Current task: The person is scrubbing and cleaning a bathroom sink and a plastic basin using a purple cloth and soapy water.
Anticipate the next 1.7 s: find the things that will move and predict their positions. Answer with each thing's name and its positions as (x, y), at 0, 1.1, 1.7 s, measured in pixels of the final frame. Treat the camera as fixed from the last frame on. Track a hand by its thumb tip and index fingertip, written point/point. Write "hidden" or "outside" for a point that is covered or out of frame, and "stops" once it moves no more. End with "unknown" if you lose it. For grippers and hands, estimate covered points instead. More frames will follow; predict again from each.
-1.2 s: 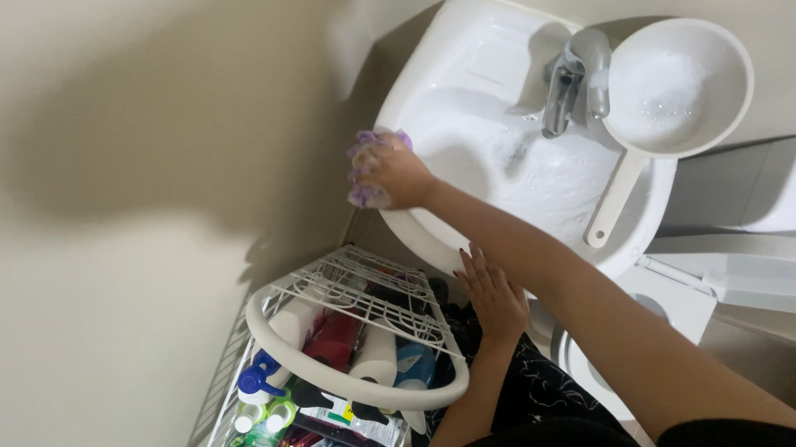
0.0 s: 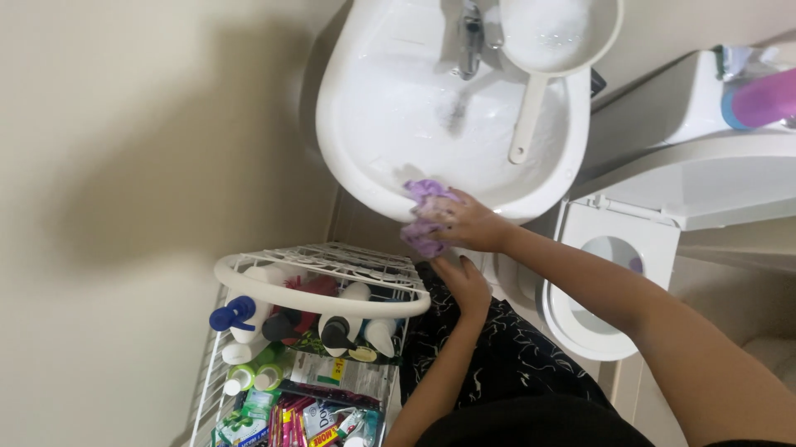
purple cloth: (425, 216) (553, 159) (578, 120)
left hand: (464, 257)/(433, 247) (511, 222)/(499, 206) (507, 224)/(503, 215)
right hand: (433, 242)/(415, 240) (541, 174)/(567, 147) (574, 130)/(573, 128)

